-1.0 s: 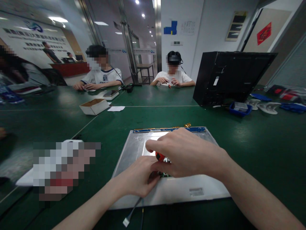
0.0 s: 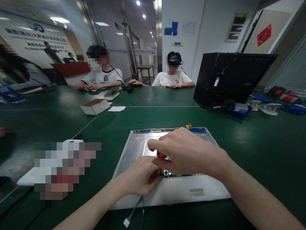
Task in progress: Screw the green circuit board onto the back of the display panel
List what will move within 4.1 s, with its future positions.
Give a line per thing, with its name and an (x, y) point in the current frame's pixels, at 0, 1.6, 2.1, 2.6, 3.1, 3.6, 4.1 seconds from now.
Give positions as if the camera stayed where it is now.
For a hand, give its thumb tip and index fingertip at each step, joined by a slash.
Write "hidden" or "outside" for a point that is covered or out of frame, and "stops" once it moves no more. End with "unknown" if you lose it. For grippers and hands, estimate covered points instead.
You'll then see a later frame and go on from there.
orange and black screwdriver: (161, 157) (160, 159) (161, 158) (161, 158) (159, 157) (160, 156) (166, 150)
right hand: (157, 162)/(157, 157) (159, 163)/(157, 159) (161, 162)/(157, 158) (161, 162)/(159, 159) (158, 160)/(158, 156) (156, 162)/(156, 156) (159, 157)/(161, 150)

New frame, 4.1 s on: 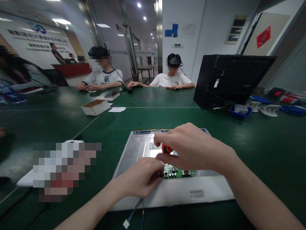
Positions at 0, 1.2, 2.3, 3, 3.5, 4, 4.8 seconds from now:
orange and black screwdriver: (166, 151) (196, 140) (200, 137) (201, 137) (200, 137) (202, 136) (205, 136)
left hand: (158, 180)/(161, 180) (162, 146)/(160, 148) (191, 158)/(189, 157) (190, 159)/(190, 157) (186, 156)/(189, 156) stops
right hand: (159, 158)/(161, 151) (196, 141)/(195, 138) (201, 137)/(201, 136) (201, 137)/(201, 136) (201, 137)/(200, 136) (202, 137)/(202, 135) (205, 136)/(206, 133)

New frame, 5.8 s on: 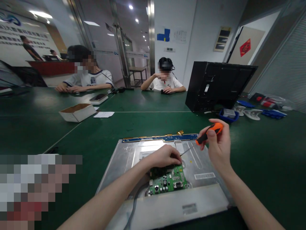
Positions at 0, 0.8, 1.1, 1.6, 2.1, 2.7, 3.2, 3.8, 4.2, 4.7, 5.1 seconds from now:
orange and black screwdriver: (202, 139) (194, 147) (192, 147) (188, 145) stops
right hand: (208, 129)/(208, 123) (193, 140)/(194, 130) (191, 142)/(191, 131) (185, 147)/(187, 128) (183, 147)/(187, 130) stops

